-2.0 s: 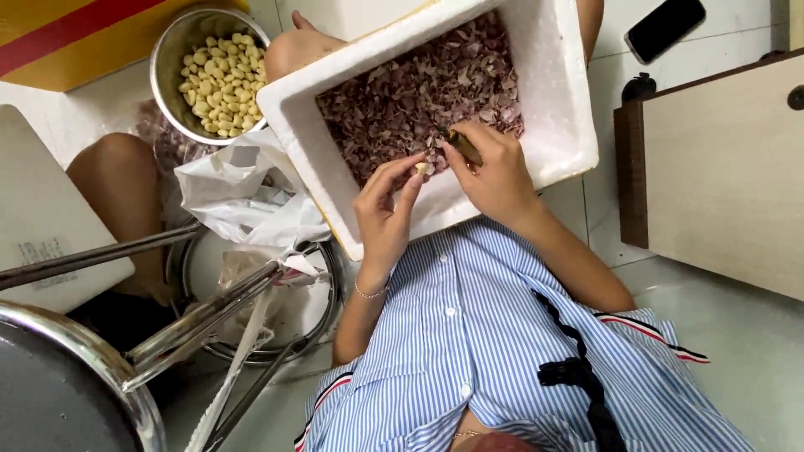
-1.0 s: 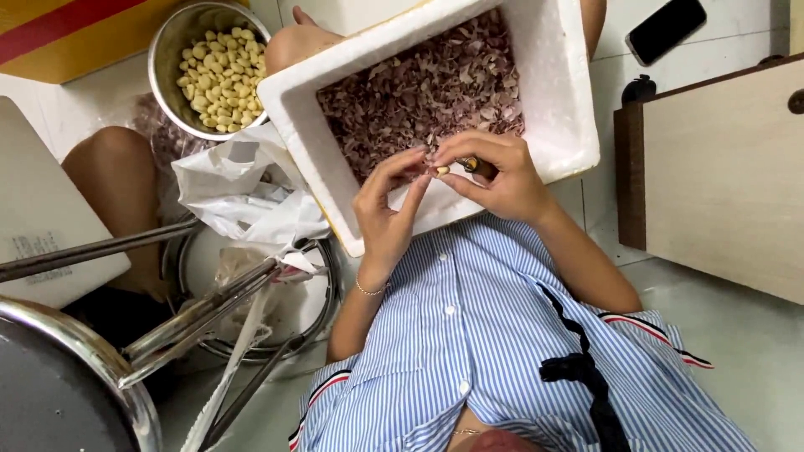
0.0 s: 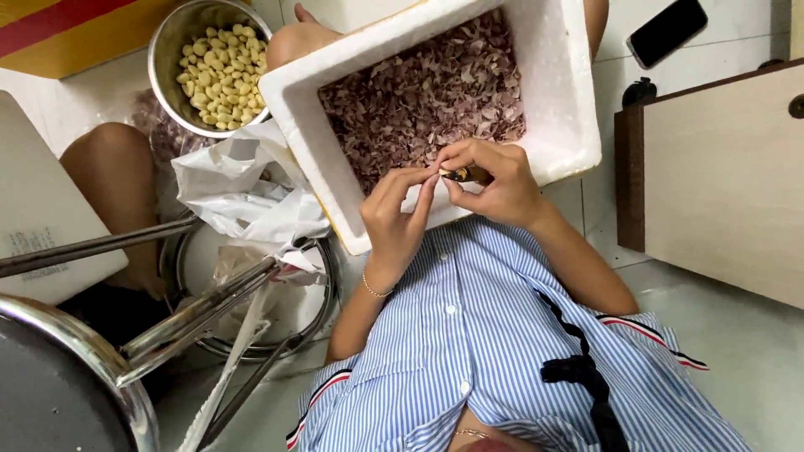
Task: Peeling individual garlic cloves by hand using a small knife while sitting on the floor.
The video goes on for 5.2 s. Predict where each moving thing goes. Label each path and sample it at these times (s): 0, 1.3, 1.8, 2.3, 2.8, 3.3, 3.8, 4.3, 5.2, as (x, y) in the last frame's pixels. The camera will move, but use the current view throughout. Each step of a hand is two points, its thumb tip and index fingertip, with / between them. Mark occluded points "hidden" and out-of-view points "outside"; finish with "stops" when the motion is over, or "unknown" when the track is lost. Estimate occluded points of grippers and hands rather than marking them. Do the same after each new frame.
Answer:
garlic clove: (445, 172) (443, 171) (444, 170) (445, 154) (445, 153) (438, 161) (438, 165) (435, 163) (445, 148)
small knife with brown handle: (465, 175) (470, 167) (469, 156) (473, 145) (473, 146) (466, 152) (465, 154) (464, 151) (468, 143)
left hand: (434, 174)/(436, 170) (429, 173)/(431, 174) (425, 173)/(427, 177) (426, 165)/(428, 164) (419, 171)/(416, 163) (429, 166)/(429, 158) (426, 168)/(429, 166) stops
right hand: (445, 176)/(445, 168) (441, 169)/(438, 163) (445, 168)/(435, 160) (447, 156)/(440, 146) (444, 156)/(440, 144) (437, 163)/(433, 151) (436, 168)/(436, 153) (435, 163)/(432, 145) (444, 151)/(439, 136)

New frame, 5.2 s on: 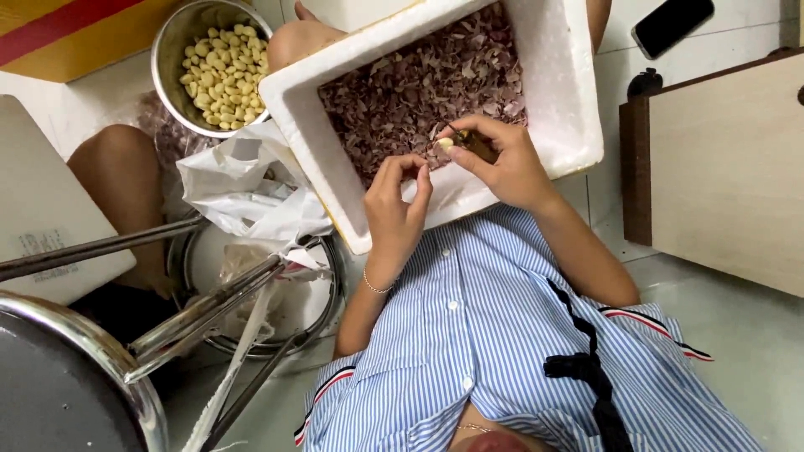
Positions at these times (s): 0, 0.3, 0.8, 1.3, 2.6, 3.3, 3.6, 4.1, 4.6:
garlic clove: (445, 144) (448, 143) (445, 143) (442, 152) (439, 161) (442, 160) (441, 162) (438, 165) (436, 174)
small knife with brown handle: (469, 139) (473, 139) (468, 141) (459, 144) (466, 153) (468, 157) (466, 158) (463, 161) (460, 167)
left hand: (425, 166)/(425, 166) (440, 167)/(434, 170) (436, 176)/(433, 166) (445, 174)/(431, 150) (439, 165)/(427, 159) (439, 166)/(424, 156) (434, 164)/(422, 156) (434, 167)/(418, 156) (434, 176)/(416, 159)
right hand: (444, 147)/(439, 132) (448, 148)/(444, 131) (443, 156)/(440, 133) (441, 162)/(435, 137) (440, 167)/(440, 149) (437, 168)/(446, 148) (436, 166)/(443, 148) (433, 168)/(439, 153) (435, 175)/(436, 162)

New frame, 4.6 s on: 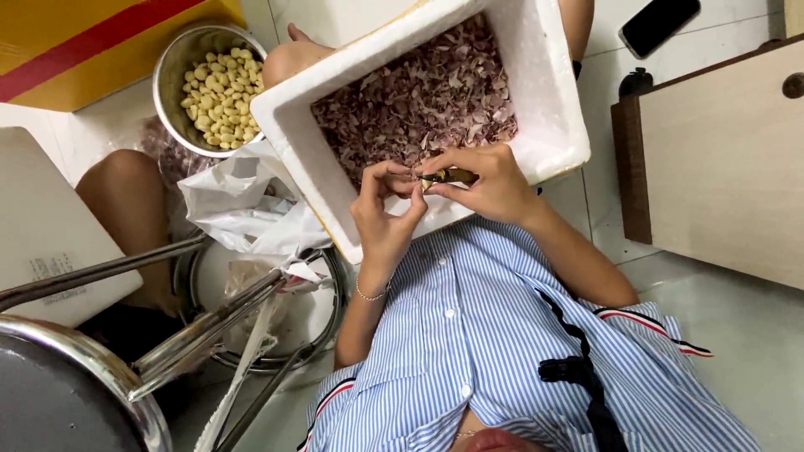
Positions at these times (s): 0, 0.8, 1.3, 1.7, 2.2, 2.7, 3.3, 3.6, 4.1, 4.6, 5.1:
garlic clove: (425, 183) (423, 186) (434, 163) (435, 163) (434, 162) (433, 171) (412, 166) (410, 164) (408, 169) (408, 173) (410, 175)
small knife with brown handle: (447, 176) (445, 177) (464, 157) (459, 159) (461, 156) (462, 161) (436, 165) (430, 170) (423, 172) (420, 177) (423, 180)
left hand: (423, 185)/(404, 170) (422, 187)/(406, 170) (415, 177)/(406, 166) (424, 177)/(422, 161) (427, 178)/(421, 161) (433, 182)/(428, 161) (411, 175)/(405, 156) (408, 175)/(402, 152) (406, 175)/(399, 155) (414, 180)/(405, 160) (421, 185)/(410, 170)
right hand: (424, 185)/(424, 171) (427, 188)/(424, 174) (428, 173)/(427, 150) (432, 169)/(425, 148) (436, 165)/(423, 147) (441, 167)/(447, 144) (447, 170)/(434, 146) (433, 172)/(419, 148) (435, 172)/(414, 155) (432, 176)/(411, 163) (435, 179)/(417, 166)

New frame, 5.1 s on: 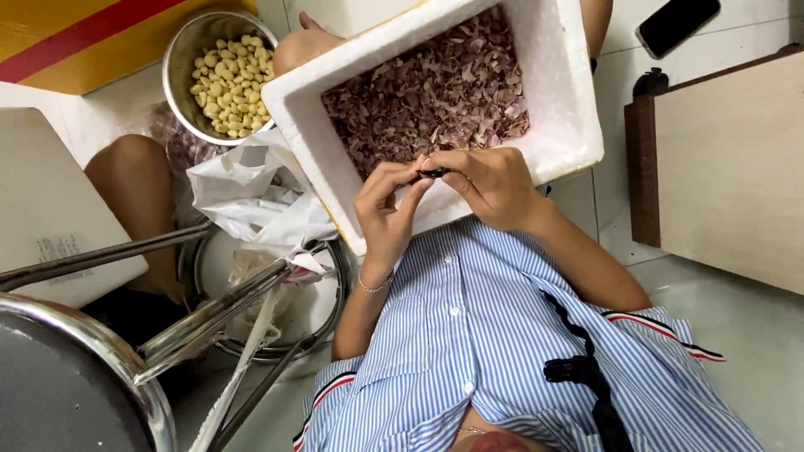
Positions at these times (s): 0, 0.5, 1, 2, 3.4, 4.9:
garlic clove: (421, 168) (421, 164) (427, 165) (414, 161) (438, 170) (441, 160)
small knife with brown handle: (435, 173) (430, 173) (443, 159) (461, 149) (468, 167) (476, 151)
left hand: (432, 178)/(422, 163) (429, 178)/(423, 171) (429, 173)/(420, 154) (416, 169)/(411, 148) (429, 168)/(427, 160) (411, 159)/(423, 142)
right hand: (446, 173)/(428, 159) (441, 175)/(425, 162) (454, 156)/(434, 145) (451, 149)/(453, 141) (437, 177)/(433, 159) (438, 167)/(442, 150)

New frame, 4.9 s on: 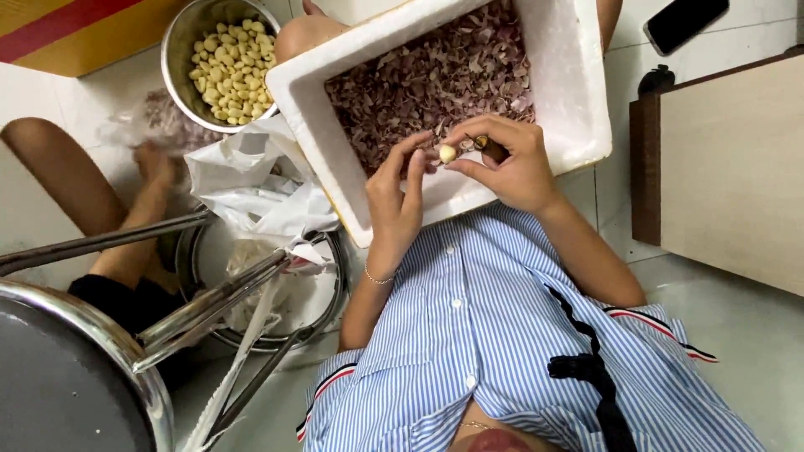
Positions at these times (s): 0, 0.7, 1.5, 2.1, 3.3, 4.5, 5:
garlic clove: (447, 153) (442, 169) (419, 158) (420, 159) (424, 160) (418, 163) (422, 167)
small knife with brown handle: (484, 144) (486, 158) (442, 164) stops
left hand: (417, 151)/(430, 134) (444, 173)/(439, 137) (426, 168)/(414, 139) (426, 170)/(412, 142) (429, 172)/(418, 142) (426, 173)/(413, 146) (426, 176)/(414, 151)
right hand: (444, 160)/(449, 142) (439, 173)/(442, 134) (451, 163)/(424, 141) (451, 161)/(425, 151) stops

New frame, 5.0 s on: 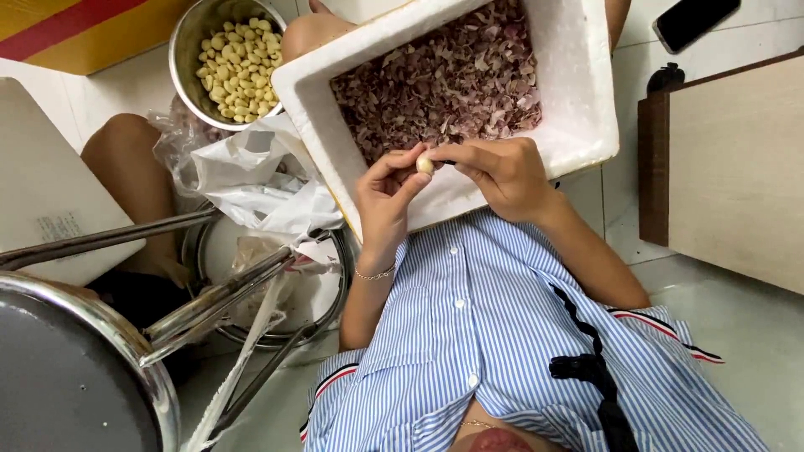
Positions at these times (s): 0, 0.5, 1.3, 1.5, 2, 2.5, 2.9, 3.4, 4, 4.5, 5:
garlic clove: (425, 164) (422, 161) (424, 160) (425, 159) (426, 159) (424, 158) (407, 154) (410, 155) (404, 152) (409, 154) (419, 159)
small knife with brown handle: (447, 162) (444, 165) (447, 160) (449, 158) (452, 151) (456, 143) (454, 138) (457, 143) (453, 136) (442, 155) (438, 162)
left hand: (429, 174)/(417, 149) (429, 171)/(417, 146) (431, 169)/(419, 146) (430, 169)/(420, 143) (428, 171)/(418, 145) (428, 170)/(419, 143) (414, 164)/(401, 142) (415, 165)/(401, 144) (410, 162)/(398, 134) (417, 163)/(401, 137) (429, 169)/(410, 144)
right hand: (456, 156)/(426, 146) (454, 160)/(424, 148) (458, 155)/(430, 146) (463, 153)/(435, 145) (462, 147)/(436, 136) (464, 142)/(439, 126) (441, 156)/(440, 125) (457, 149)/(462, 147) (454, 145)/(458, 136) (457, 157)/(430, 134) (455, 160)/(422, 147)

